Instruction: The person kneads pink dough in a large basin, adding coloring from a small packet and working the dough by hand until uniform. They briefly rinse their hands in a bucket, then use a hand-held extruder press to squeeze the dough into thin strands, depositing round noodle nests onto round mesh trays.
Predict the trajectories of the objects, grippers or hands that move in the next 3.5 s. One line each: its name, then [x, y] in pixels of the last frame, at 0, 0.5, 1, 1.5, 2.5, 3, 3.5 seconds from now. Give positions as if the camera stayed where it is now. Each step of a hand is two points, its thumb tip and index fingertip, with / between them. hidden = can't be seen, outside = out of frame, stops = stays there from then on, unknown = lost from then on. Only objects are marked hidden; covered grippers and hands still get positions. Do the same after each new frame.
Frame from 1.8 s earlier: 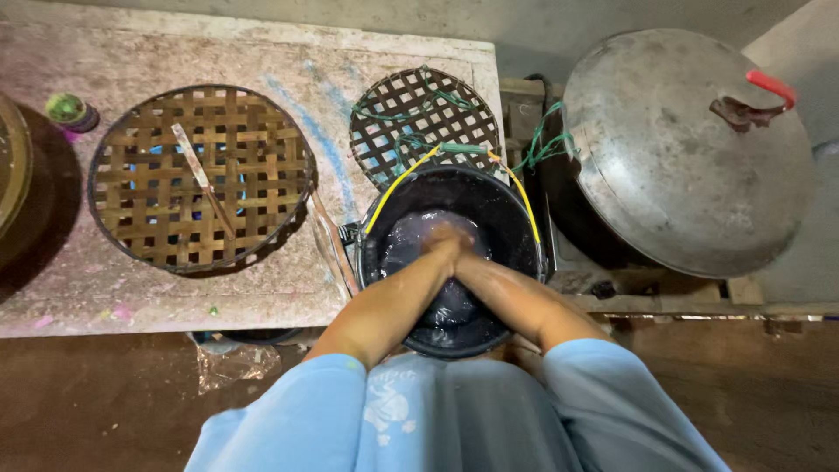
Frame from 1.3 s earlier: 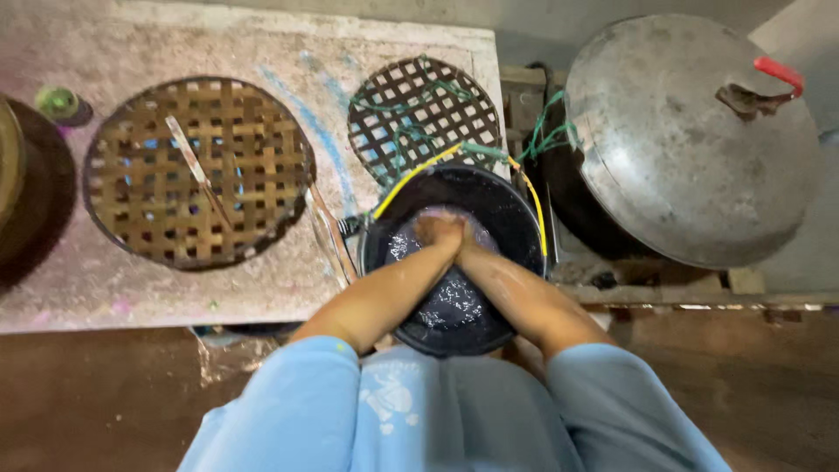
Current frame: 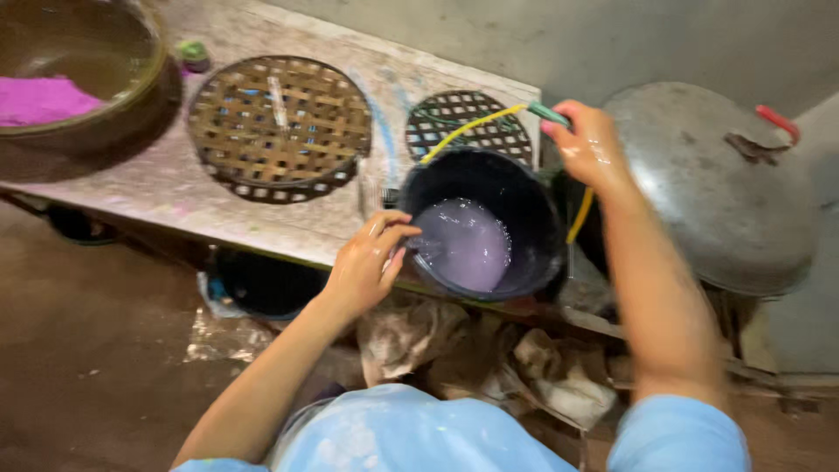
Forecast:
black bucket with yellow handle: [481, 226] [566, 353] outside outside hidden hidden hidden
metal table knife: [279, 108] [279, 108] [279, 108] [279, 108] [279, 108] [279, 108] [293, 97]
left hand: [400, 252]/[414, 232] [272, 354]/[280, 338] [304, 407]/[316, 398] [289, 393]/[293, 378] [201, 434]/[181, 420] [150, 403]/[141, 405] outside
right hand: [541, 127]/[546, 122] [712, 359]/[712, 352] outside outside [352, 340]/[353, 334] [298, 373]/[297, 369] [302, 108]/[319, 103]

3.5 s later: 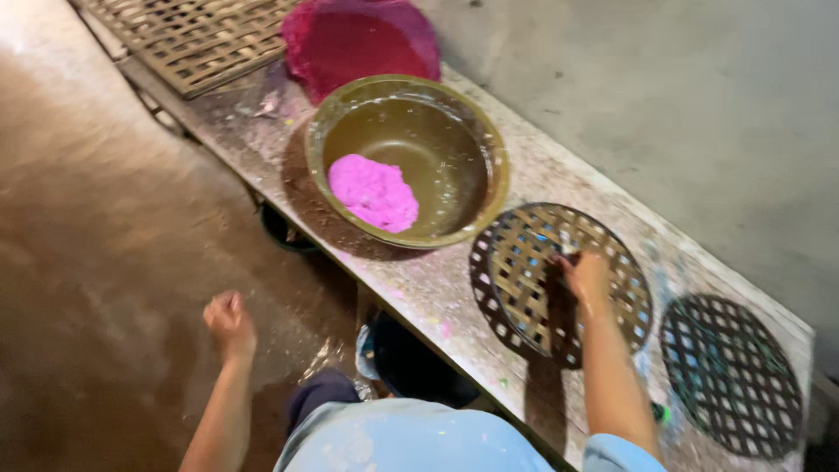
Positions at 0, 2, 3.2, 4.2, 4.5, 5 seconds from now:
metal table knife: [566, 256] [367, 159] [367, 159] [367, 159] [411, 186] [401, 60]
wooden noodle press: [645, 400] [610, 441] [521, 301] [349, 150] [324, 141] [317, 151]
round magenta mesh cloth: [361, 42] hidden [555, 265] stops
right hand: [552, 254]/[568, 253] [591, 468]/[656, 470] [559, 385]/[573, 373] [453, 153]/[444, 133] [409, 249]/[402, 235] [480, 120]/[465, 99]

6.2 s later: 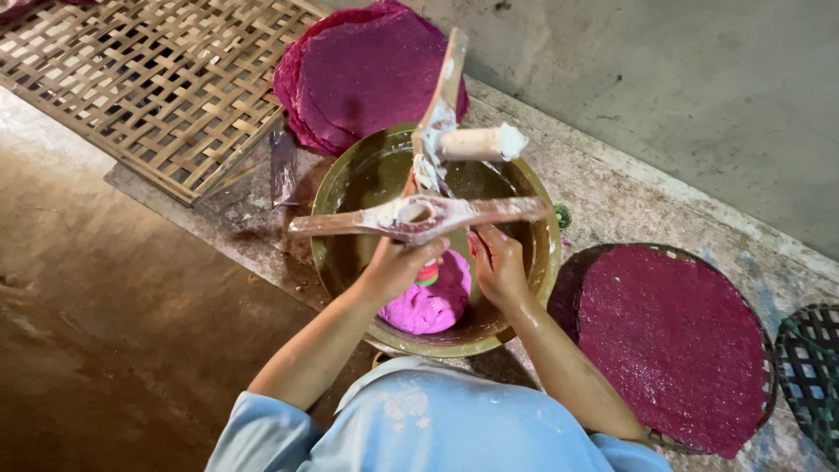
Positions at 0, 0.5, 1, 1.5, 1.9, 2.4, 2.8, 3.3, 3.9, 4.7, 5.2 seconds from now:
metal table knife: [469, 236] [433, 230] [469, 251] [434, 256] [443, 324] [479, 243] [477, 237] [446, 196] [437, 242] [455, 247] [444, 247]
wooden noodle press: [419, 207] [402, 198] [407, 215] [352, 221] [358, 218] [415, 245] [388, 239] [374, 211] [391, 196] [387, 242] [394, 243]
left hand: [443, 241]/[434, 209] [395, 193]/[367, 144] [384, 198]/[371, 158] [375, 211]/[349, 180] [378, 206]/[345, 166] [430, 262]/[427, 214] [414, 253]/[414, 220] [395, 218]/[388, 191] [403, 204]/[382, 177] [407, 257]/[415, 240] [398, 254]/[397, 198]
right hand: [475, 240]/[470, 215] [458, 258]/[447, 235] [470, 253]/[448, 227] [442, 272]/[439, 271] [485, 346]/[459, 325] [511, 250]/[505, 244] [522, 249]/[520, 242] [510, 236]/[486, 205] [457, 261]/[448, 233] [494, 259]/[499, 253] [484, 260]/[485, 252]

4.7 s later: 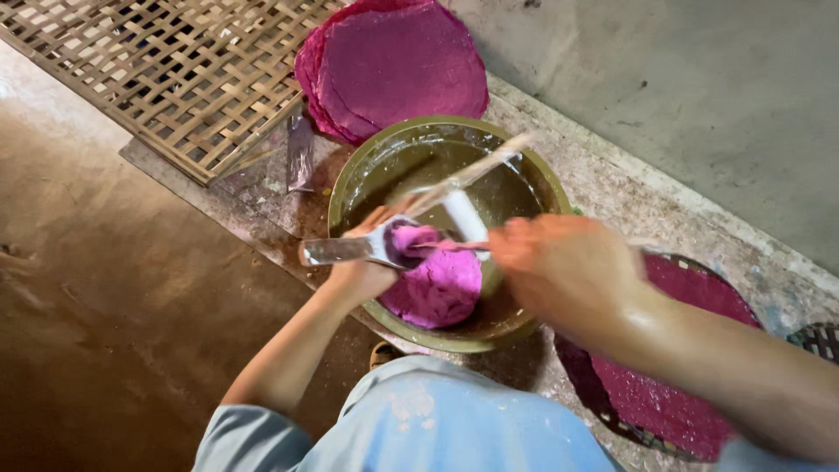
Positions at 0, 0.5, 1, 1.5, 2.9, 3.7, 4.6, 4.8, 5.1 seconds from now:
metal table knife: [475, 245] [462, 245] [435, 213] [431, 239] [430, 289] stops
wooden noodle press: [400, 236] [407, 237] [387, 211] [378, 188] [718, 386] [657, 355] [659, 341] [653, 342] [667, 338]
left hand: [418, 252]/[428, 236] [411, 248]/[413, 192] [396, 203]/[387, 181] [380, 189]/[361, 163] [707, 449]/[734, 405] [588, 262]/[600, 266] [589, 247]/[625, 263] [582, 286]/[599, 315] [588, 349]/[595, 316]
right hand: [511, 259]/[515, 254] [500, 260]/[501, 252] [472, 268]/[452, 212] [448, 260]/[438, 233] outside/[797, 393] [714, 403]/[680, 437] [718, 386]/[692, 394] [720, 390]/[685, 393] [730, 383]/[689, 370]

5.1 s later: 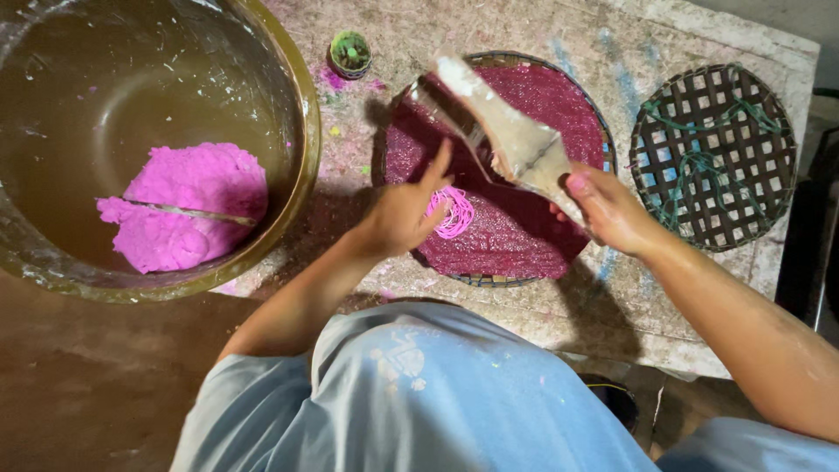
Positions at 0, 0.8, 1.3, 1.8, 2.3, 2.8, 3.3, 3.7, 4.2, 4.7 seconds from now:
wooden noodle press: [514, 151] [454, 116] [454, 111] [480, 101] [525, 68] [503, 66] [494, 68] [508, 57] [530, 41] [566, 78]
left hand: [435, 195]/[438, 155] [330, 30]/[355, 47] [324, 26]/[356, 42] [384, 46]/[427, 63] [414, 143]/[410, 93] outside outside outside [456, 61]/[449, 43] outside
right hand: [571, 180]/[546, 175] [512, 135]/[518, 173] [509, 127]/[513, 169] [528, 124]/[523, 148] [566, 111]/[550, 140] [547, 95]/[545, 134] [545, 84]/[545, 123] [560, 80]/[555, 104] [572, 74]/[571, 106] [604, 106]/[595, 142]

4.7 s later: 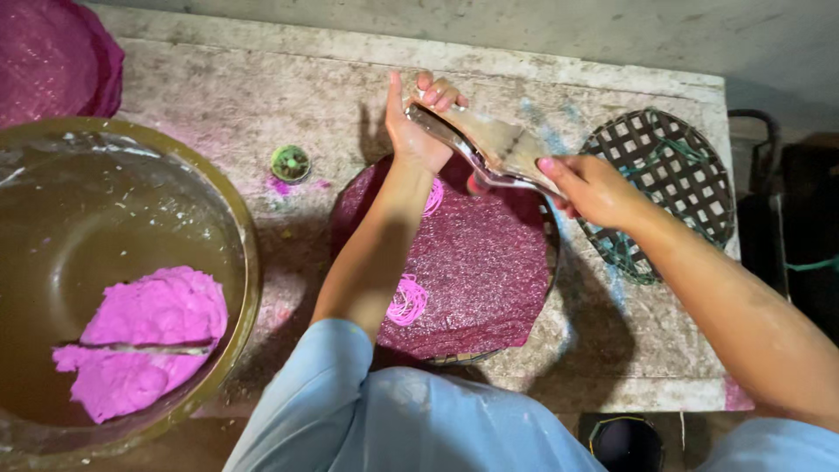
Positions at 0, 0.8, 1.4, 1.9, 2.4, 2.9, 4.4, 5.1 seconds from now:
metal table knife: [142, 347] [142, 347] [142, 347] [142, 347] hidden hidden [113, 287] [160, 303]
wooden noodle press: [496, 148] [499, 146] [521, 130] [468, 183] outside [134, 329] [122, 291] [64, 250]
lump of pink dough: [144, 341] [144, 341] [144, 341] [144, 341] [144, 341] [144, 341] [144, 341] [154, 323]
left hand: [384, 68]/[420, 83] [402, 82]/[425, 96] [459, 127]/[464, 132] [462, 215]/[489, 167] outside/[241, 456] [72, 382]/[130, 336] [158, 305]/[117, 266] [100, 254]/[47, 225]
right hand: [536, 166]/[538, 196] [540, 160]/[547, 182] [567, 158]/[558, 169] [537, 256]/[540, 223] [317, 471]/[351, 417] [236, 218]/[200, 226] [212, 254]/[196, 244] [225, 290]/[187, 266]

